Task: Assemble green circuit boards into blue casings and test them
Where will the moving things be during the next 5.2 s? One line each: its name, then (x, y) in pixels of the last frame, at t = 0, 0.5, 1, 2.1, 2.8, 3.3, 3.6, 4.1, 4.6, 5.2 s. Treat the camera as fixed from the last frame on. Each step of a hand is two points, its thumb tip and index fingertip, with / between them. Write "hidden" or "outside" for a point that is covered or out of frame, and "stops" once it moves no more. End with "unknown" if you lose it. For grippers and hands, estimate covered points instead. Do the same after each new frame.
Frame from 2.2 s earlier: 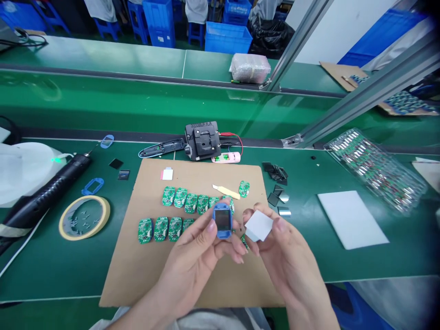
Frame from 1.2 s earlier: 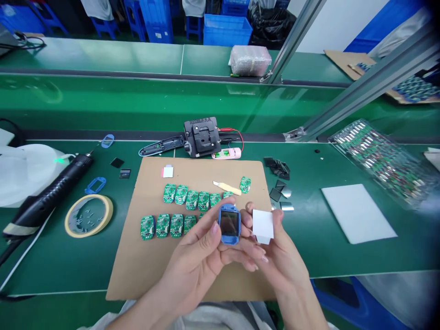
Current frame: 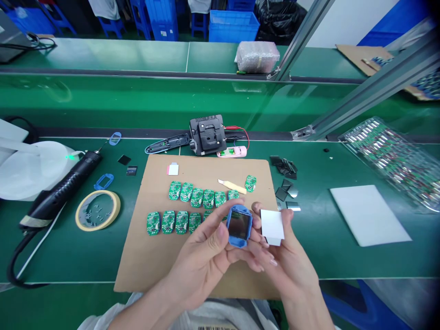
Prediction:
blue plastic casing: (239, 226) (239, 227) (235, 226) (220, 217) (220, 217) (223, 218) (204, 209) (187, 232) (182, 238) (189, 258)
dark translucent square screen filter: (239, 225) (239, 226) (235, 225) (219, 217) (221, 217) (229, 219) (227, 218) (223, 216) (225, 221) (242, 235)
white backlight panel: (272, 226) (273, 227) (277, 219) hidden hidden hidden (229, 230) (248, 241) (268, 237) (286, 251)
left hand: (227, 221)/(244, 203) (228, 223)/(244, 203) (229, 227)/(238, 202) (226, 229)/(214, 205) (213, 224)/(212, 204) (215, 226)/(217, 204) (208, 214)/(203, 195) (221, 224)/(214, 203) (222, 231)/(214, 211) (235, 246)/(227, 222)
right hand: (284, 208)/(255, 212) (286, 208)/(254, 212) (294, 207)/(264, 197) (241, 224)/(232, 220) (232, 213)/(240, 237) (226, 215)/(227, 225) (226, 208)/(222, 223) (238, 215)/(233, 241) (245, 220)/(235, 206) (253, 240)/(245, 219)

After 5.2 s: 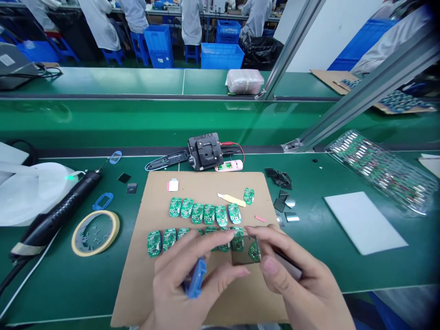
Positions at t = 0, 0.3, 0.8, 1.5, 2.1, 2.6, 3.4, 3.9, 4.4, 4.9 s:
blue plastic casing: (197, 278) (200, 278) (200, 277) (204, 280) (204, 280) (205, 280) stops
white backlight panel: (287, 264) (291, 265) (287, 264) (283, 263) (280, 264) (280, 261) (327, 300) (309, 284) (302, 268) (286, 263)
left hand: (239, 262)/(231, 237) (243, 261)/(235, 237) (241, 259)/(233, 238) (243, 264)/(238, 242) stops
right hand: (257, 254)/(247, 234) (259, 251)/(250, 232) (266, 243)/(246, 234) (276, 228)/(257, 232) (276, 229)/(254, 228) (275, 227)/(256, 227) (358, 290)/(363, 263) (333, 277)/(346, 254) (315, 242)/(312, 219) (272, 227)/(259, 212)

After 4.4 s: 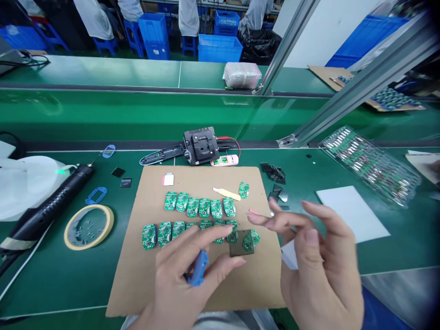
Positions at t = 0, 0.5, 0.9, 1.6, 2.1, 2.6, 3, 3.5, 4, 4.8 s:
blue plastic casing: (199, 268) (200, 269) (196, 264) (186, 252) (180, 250) (178, 253) (199, 263) (271, 232) hidden (233, 268)
dark translucent square screen filter: (241, 243) (242, 243) (239, 240) (229, 227) (222, 220) (219, 221) (249, 230) hidden hidden (254, 219)
white backlight panel: (290, 255) (276, 251) (276, 244) (269, 250) (267, 249) (268, 257) hidden hidden hidden hidden
left hand: (233, 252)/(229, 233) (233, 251)/(230, 232) (231, 246)/(228, 230) (223, 236)/(217, 221) (218, 231)/(209, 216) (218, 232)/(204, 222) (240, 238)/(229, 229) unknown
right hand: (304, 230)/(301, 208) (264, 217)/(252, 204) (264, 214)/(261, 208) (258, 222)/(256, 209) (262, 215)/(258, 215) (256, 217)/(247, 212) (263, 229)/(244, 207) unknown

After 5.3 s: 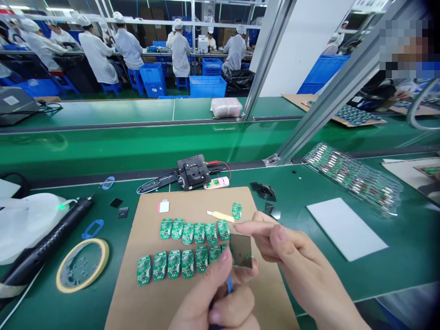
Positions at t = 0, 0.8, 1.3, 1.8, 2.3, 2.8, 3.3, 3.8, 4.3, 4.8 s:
blue plastic casing: (229, 285) (230, 274) (205, 273) (187, 241) (191, 243) (190, 242) (188, 241) (191, 244) (168, 239) (178, 238)
dark translucent square screen filter: (241, 250) (241, 243) (235, 246) (232, 233) (201, 236) (195, 235) (188, 240) (191, 244) (168, 238) (178, 237)
white backlight panel: hidden hidden hidden hidden hidden hidden hidden (230, 226) (236, 238) (235, 254)
left hand: (231, 253)/(256, 272) (233, 245)/(249, 273) (234, 257)/(224, 246) (179, 222)/(202, 216) (181, 231)/(194, 213) (185, 233)/(193, 216) (179, 229)/(191, 216) (186, 238)/(191, 226) (162, 242)/(167, 221) (171, 237)/(172, 219)
right hand: (270, 226)/(234, 229) (262, 226)/(236, 225) (240, 247)/(230, 231) (237, 231)/(233, 224) (200, 237)/(203, 240) (192, 231)/(202, 237) (201, 236)/(202, 228) (231, 227)/(226, 212) (246, 216)/(237, 227) (236, 245)/(218, 225)

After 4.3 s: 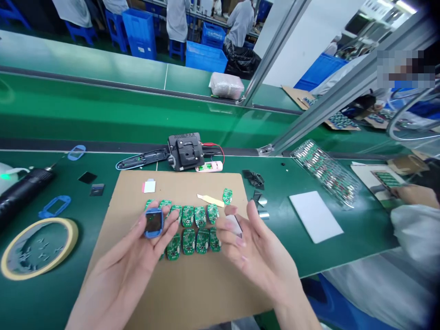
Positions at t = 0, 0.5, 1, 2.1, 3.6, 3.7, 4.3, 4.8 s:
blue plastic casing: (153, 223) (166, 223) (191, 236) (187, 238) (208, 248) (208, 249) (208, 253) (209, 255)
dark translucent square screen filter: (153, 222) (167, 222) (191, 235) (189, 244) hidden hidden hidden hidden
white backlight panel: (234, 225) (237, 244) (230, 225) (193, 236) (209, 252) (209, 253) (210, 257) (211, 258)
left hand: (146, 226)/(152, 203) (158, 222)/(160, 202) (183, 233)/(187, 213) (190, 239)/(188, 218) (204, 242)/(214, 226) (205, 243)/(216, 227) (207, 244)/(218, 227) (211, 245)/(227, 249)
right hand: (248, 203)/(235, 215) (239, 234)/(218, 212) (229, 228)/(222, 218) (208, 244)/(191, 236) (230, 232)/(226, 235) (224, 233)/(220, 235) (219, 239)/(215, 240) (215, 244)/(206, 240)

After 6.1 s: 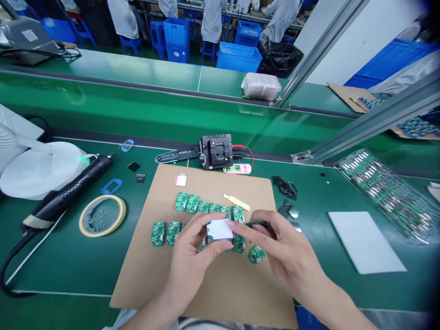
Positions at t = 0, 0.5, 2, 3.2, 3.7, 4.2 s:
blue plastic casing: (219, 232) (220, 231) (232, 249) (229, 245) (234, 243) (231, 151)
green circuit board: (260, 225) (252, 209) (235, 244) (230, 243) (235, 240) (233, 153)
left hand: (232, 238)/(226, 217) (226, 236)/(217, 214) (240, 255)/(237, 232) (235, 257)/(223, 230) (233, 253)/(233, 232) (212, 184)/(202, 159)
right hand: (267, 231)/(233, 227) (260, 219)/(248, 200) (257, 271)/(240, 260) (237, 256)/(235, 233) (246, 257)/(240, 232) (231, 149)/(230, 145)

